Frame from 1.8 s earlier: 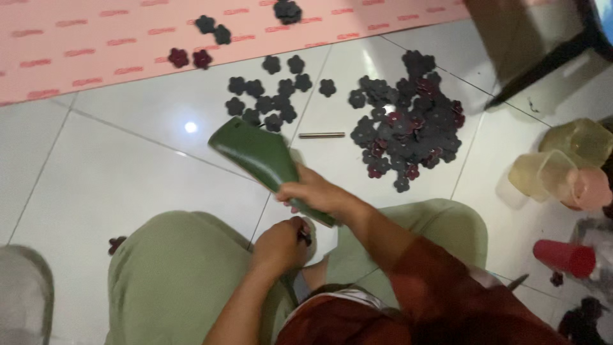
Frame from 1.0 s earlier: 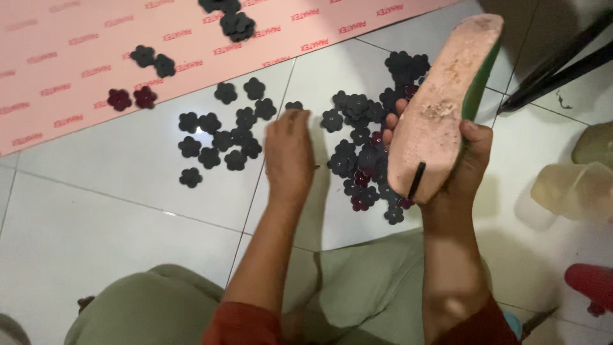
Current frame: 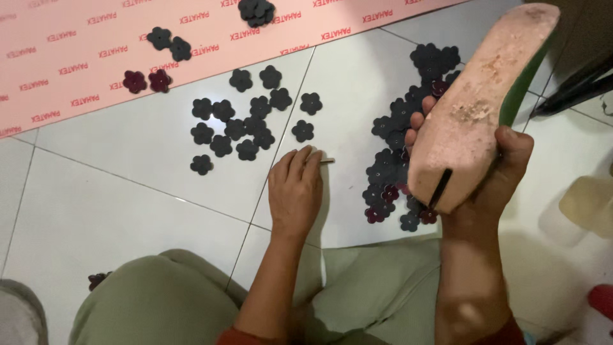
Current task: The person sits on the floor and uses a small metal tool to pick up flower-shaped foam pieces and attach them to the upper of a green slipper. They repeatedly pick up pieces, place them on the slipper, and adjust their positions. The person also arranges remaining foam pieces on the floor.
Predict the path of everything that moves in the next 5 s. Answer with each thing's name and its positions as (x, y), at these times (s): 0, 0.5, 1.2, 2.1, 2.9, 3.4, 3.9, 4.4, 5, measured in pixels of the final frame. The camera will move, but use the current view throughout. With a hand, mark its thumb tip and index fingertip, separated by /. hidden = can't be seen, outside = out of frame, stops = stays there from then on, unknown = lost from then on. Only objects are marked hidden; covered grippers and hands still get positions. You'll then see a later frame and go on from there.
green shoe last: (479, 107) (463, 101) (463, 110) (451, 135) (392, 128) (384, 139) (431, 112) (461, 139) (439, 158)
small metal punch rod: (311, 162) (296, 139) (279, 123) (280, 142) (309, 130) (315, 135) (327, 145) (286, 129) (290, 136)
left hand: (313, 170)/(315, 151) (284, 134)/(290, 125) (286, 110)/(274, 100) (288, 132)/(275, 121) (314, 130)/(310, 122) (317, 142)/(312, 129) (335, 146)/(331, 135) (295, 124)/(290, 112) (300, 133)/(291, 120)
right hand: (505, 131)/(452, 97) (481, 120)/(437, 89) (473, 123)/(436, 99) (466, 151)/(421, 122) (363, 200)/(378, 166) (364, 198)/(397, 160) (391, 167)/(432, 126) (419, 171)/(437, 149) (416, 183)/(421, 163)

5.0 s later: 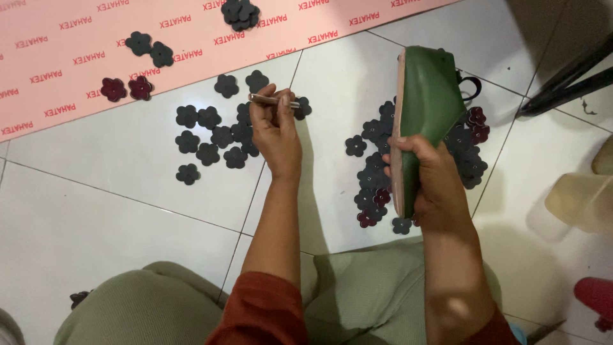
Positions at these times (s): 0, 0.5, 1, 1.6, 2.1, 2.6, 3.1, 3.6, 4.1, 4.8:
green shoe last: (424, 117) (425, 119) (424, 120) (422, 89) (403, 92) (420, 84) (429, 88) (419, 99) (414, 101) (398, 93)
small metal punch rod: (274, 101) (279, 103) (282, 104) (306, 92) (315, 88) (294, 92) (366, 96) (250, 93) (247, 96) (309, 90)
black flower cutout: (302, 107) (302, 107) (302, 107) hidden hidden (311, 101) (338, 114) (363, 126) stops
left hand: (284, 99)/(275, 87) (289, 101)/(281, 91) (293, 103)/(285, 92) (313, 99)/(309, 85) (319, 97)/(313, 85) (302, 88)/(301, 83) (366, 108)/(361, 98) (257, 86)/(252, 79) (254, 89)/(247, 83) (316, 99)/(309, 88)
right hand: (403, 142)/(406, 126) (402, 145)/(403, 129) (401, 145)/(403, 131) (373, 156)/(409, 122) (373, 149)/(418, 109) (386, 137)/(411, 102) (395, 125)/(415, 100) (389, 136)/(406, 111) (385, 139)/(400, 113) (374, 149)/(401, 109)

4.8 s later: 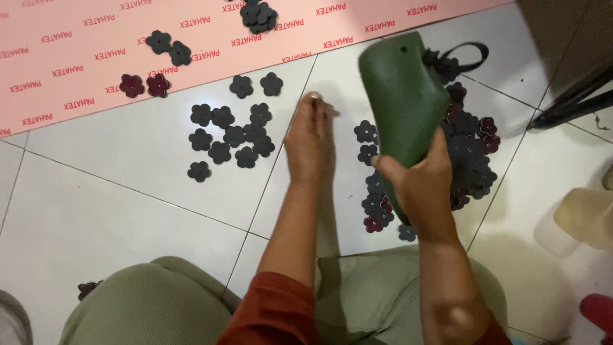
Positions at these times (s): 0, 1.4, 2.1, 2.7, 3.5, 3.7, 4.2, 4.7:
green shoe last: (404, 107) (469, 113) (436, 114) (426, 122) (420, 128) (420, 128) (415, 130) (377, 135)
small metal punch rod: (315, 100) (303, 132) (233, 159) (237, 159) (237, 163) (237, 162) (246, 156) (328, 149)
left hand: (322, 109)/(315, 98) (315, 128)/(314, 119) (239, 150)/(234, 145) (245, 149)/(241, 143) (245, 154)/(241, 148) (245, 155)/(241, 149) (258, 154)/(256, 149) (328, 154)/(324, 145)
right hand: (378, 161)/(407, 123) (432, 144)/(452, 126) (410, 148)/(421, 125) (399, 157)/(413, 137) (394, 163)/(408, 140) (394, 163)/(409, 143) (387, 170)/(408, 151) (356, 196)/(396, 155)

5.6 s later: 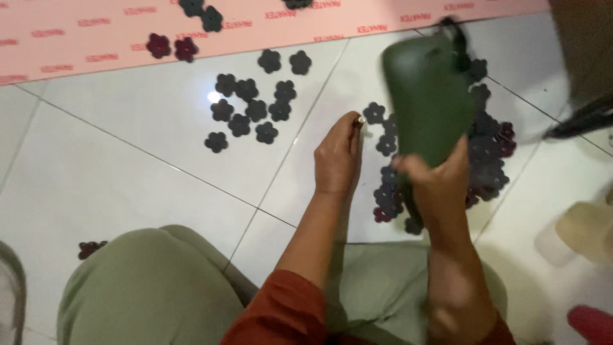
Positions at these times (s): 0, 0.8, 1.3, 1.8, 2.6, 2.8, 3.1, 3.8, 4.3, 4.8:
green shoe last: (428, 107) (441, 115) (439, 115) (435, 116) (433, 119) (430, 118) (408, 107) (427, 122) (456, 105) (462, 123)
small metal punch rod: (360, 121) (237, 142) (244, 137) (243, 136) (244, 137) (248, 132) (326, 131) (355, 127) (381, 123) (274, 105)
black flower cutout: (266, 132) (266, 132) (266, 132) (266, 132) (266, 132) (270, 135) hidden hidden hidden (377, 140)
left hand: (361, 128)/(358, 115) (246, 135)/(241, 127) (254, 127)/(249, 121) (253, 127)/(248, 121) (258, 129)/(252, 121) (264, 129)/(259, 121) (330, 136)/(327, 121) (355, 132)/(351, 121) (381, 133)/(378, 120) (283, 104)/(278, 92)
right hand: (404, 161)/(429, 119) (420, 141)/(423, 129) (418, 144)/(422, 132) (414, 146)/(421, 134) (414, 147)/(418, 136) (407, 146)/(417, 133) (390, 163)/(417, 125) (392, 179)/(432, 137) (423, 155)/(445, 125) (447, 141)/(437, 138)

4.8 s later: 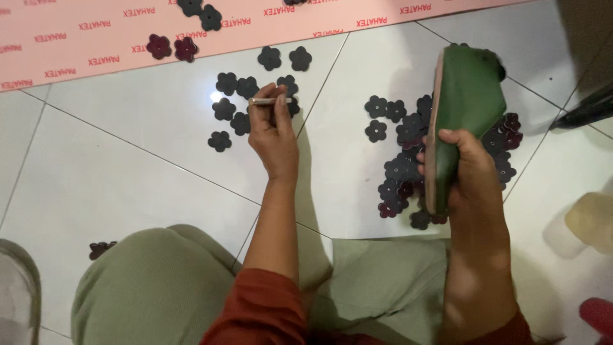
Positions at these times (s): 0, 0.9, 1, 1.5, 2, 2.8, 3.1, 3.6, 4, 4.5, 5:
green shoe last: (463, 113) (454, 117) (453, 116) (452, 118) (435, 102) (437, 104) (410, 115) (456, 111) (432, 114) (428, 115) (423, 115)
small metal punch rod: (271, 101) (268, 109) (268, 109) (267, 111) (322, 114) (356, 119) (362, 117) (262, 87) stops
left hand: (280, 99)/(275, 87) (279, 108)/(272, 95) (278, 108)/(272, 94) (281, 108)/(275, 95) (325, 116)/(321, 102) (355, 125)/(353, 115) (360, 125)/(359, 111) (275, 83)/(272, 72) (269, 82)/(264, 73) (275, 85)/(269, 74) (276, 85)/(271, 73)
right hand: (447, 132)/(438, 129) (444, 131)/(429, 132) (443, 132)/(430, 132) (440, 133)/(428, 134) (410, 151)/(429, 122) (386, 163)/(410, 128) (394, 161)/(423, 125) (435, 133)/(441, 119) (415, 135)/(419, 123) (412, 136)/(416, 126) (407, 141)/(413, 129)

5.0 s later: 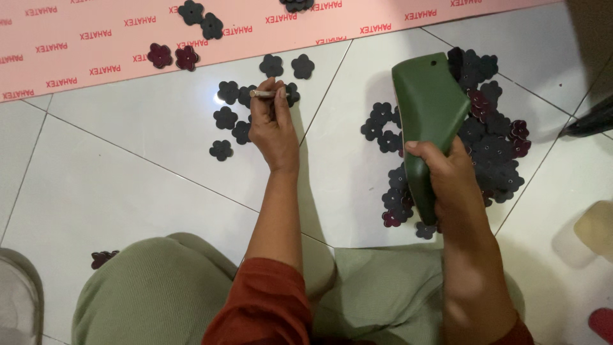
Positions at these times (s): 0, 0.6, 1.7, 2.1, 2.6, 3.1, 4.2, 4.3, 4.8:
green shoe last: (429, 119) (425, 119) (443, 103) (430, 109) (443, 123) (439, 125) (423, 118) (423, 107) (394, 114)
small metal punch rod: (267, 94) (282, 88) (356, 116) (357, 108) (275, 62) (278, 59) (326, 81) (337, 101) (348, 113)
black flower cutout: (290, 93) (292, 95) hidden hidden (362, 120) stops
left hand: (280, 88)/(274, 77) (291, 92)/(287, 78) (357, 122)/(355, 112) (362, 119)/(360, 109) (287, 52)/(281, 42) (290, 51)/(285, 40) (331, 88)/(322, 76) (342, 109)/(335, 100) (347, 116)/(347, 107)
right hand: (413, 146)/(418, 132) (410, 148)/(417, 133) (399, 166)/(426, 124) (411, 157)/(426, 130) (439, 133)/(414, 138) (435, 137)/(417, 140) (409, 153)/(418, 128) (405, 158)/(423, 126) (383, 165)/(415, 116)

